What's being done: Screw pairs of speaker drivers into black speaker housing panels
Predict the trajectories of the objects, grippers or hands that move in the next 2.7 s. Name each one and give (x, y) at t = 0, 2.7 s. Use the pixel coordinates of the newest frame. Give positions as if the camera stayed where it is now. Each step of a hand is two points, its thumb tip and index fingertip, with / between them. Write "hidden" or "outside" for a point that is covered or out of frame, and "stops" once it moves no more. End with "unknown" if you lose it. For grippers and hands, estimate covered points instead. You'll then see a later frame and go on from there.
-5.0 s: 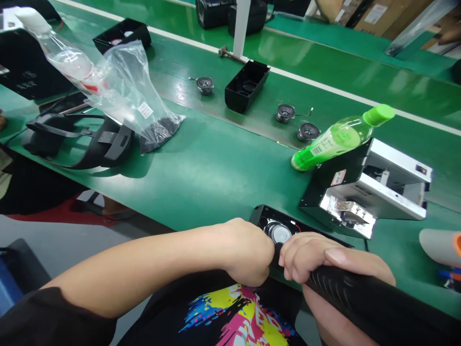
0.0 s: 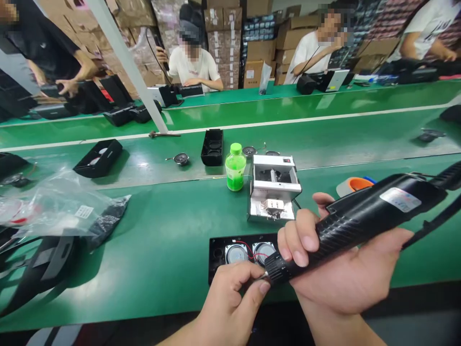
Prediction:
black electric screwdriver: (353, 221) (251, 269)
left hand: (266, 281)/(262, 297) (257, 295)/(235, 233)
right hand: (425, 229)/(320, 198) (267, 273)/(242, 259)

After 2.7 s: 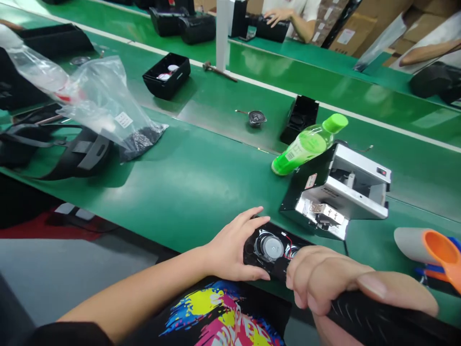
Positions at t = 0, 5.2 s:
black housing panel with two fitted speakers: (285, 253) (299, 265)
left hand: (268, 284)/(269, 218) (301, 220)/(300, 220)

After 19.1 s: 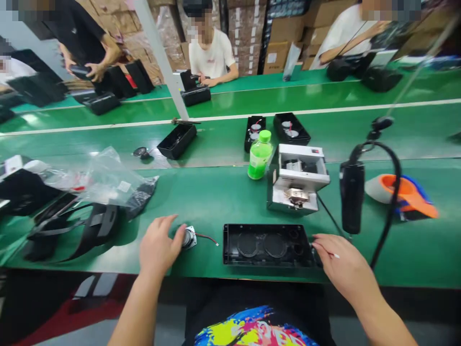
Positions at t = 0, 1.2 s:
round speaker driver with wire: (318, 255) (288, 244)
left hand: (181, 226)/(176, 219) (185, 242)/(186, 229)
right hand: (314, 246)/(314, 245) (305, 256)/(290, 246)

